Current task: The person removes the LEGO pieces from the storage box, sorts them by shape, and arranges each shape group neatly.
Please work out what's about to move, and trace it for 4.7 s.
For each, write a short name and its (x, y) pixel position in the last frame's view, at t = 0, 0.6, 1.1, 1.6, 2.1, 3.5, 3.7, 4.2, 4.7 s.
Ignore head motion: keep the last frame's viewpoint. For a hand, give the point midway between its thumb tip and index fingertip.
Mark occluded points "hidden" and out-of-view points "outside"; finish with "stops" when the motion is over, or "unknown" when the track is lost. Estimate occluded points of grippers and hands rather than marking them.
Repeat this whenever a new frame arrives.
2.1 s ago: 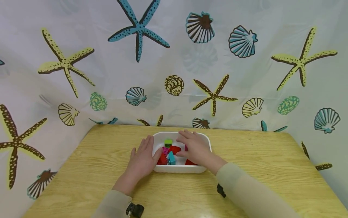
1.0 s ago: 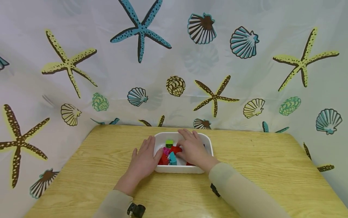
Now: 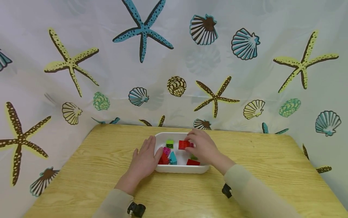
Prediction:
red curved LEGO brick: (184, 145) (200, 141) (219, 141) (227, 145) (228, 149) stops
right hand: (175, 142) (189, 139) (206, 138) (214, 142) (215, 146) (205, 137) (194, 137) (173, 141) (166, 146)

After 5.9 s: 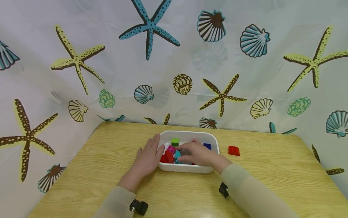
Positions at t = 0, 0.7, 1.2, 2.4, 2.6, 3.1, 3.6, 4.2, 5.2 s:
turquoise LEGO brick: (178, 157) (178, 157) (180, 156) (187, 147) (190, 146) (202, 145) (220, 143) (238, 144) (250, 150)
right hand: (167, 150) (168, 151) (169, 152) (175, 143) (178, 142) (190, 140) (206, 140) (222, 140) (233, 146)

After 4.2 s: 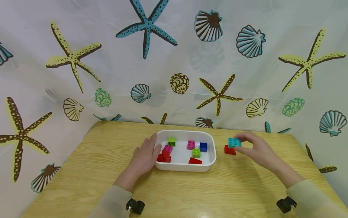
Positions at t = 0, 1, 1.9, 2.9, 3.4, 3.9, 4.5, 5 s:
turquoise LEGO brick: (234, 143) (246, 149) (244, 151) stops
right hand: (219, 140) (230, 146) (229, 148) (225, 140) (204, 133) (179, 137) (163, 145) (157, 149)

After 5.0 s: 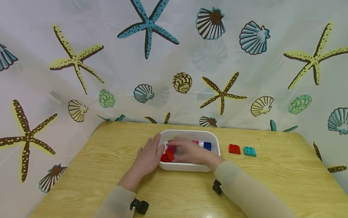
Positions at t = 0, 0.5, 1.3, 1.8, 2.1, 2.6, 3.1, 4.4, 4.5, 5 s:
red curved LEGO brick: (170, 156) (170, 156) (171, 155) (173, 151) (177, 148) (188, 145) (201, 144) (241, 137) (243, 137) (256, 139)
right hand: (161, 148) (161, 150) (160, 150) (163, 148) (167, 145) (175, 142) (188, 141) (224, 134) (226, 133) (237, 136)

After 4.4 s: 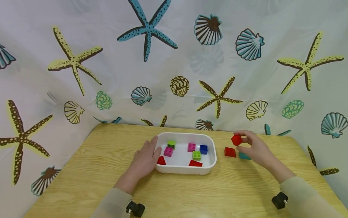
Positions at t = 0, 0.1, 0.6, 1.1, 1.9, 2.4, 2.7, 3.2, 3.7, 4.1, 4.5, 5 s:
red curved LEGO brick: (237, 140) (239, 140) (251, 142) (260, 150) (259, 156) stops
right hand: (220, 137) (222, 137) (233, 139) (241, 147) (240, 152) (240, 152) (240, 152) (239, 145) (224, 139) (208, 138) (196, 143) (187, 147)

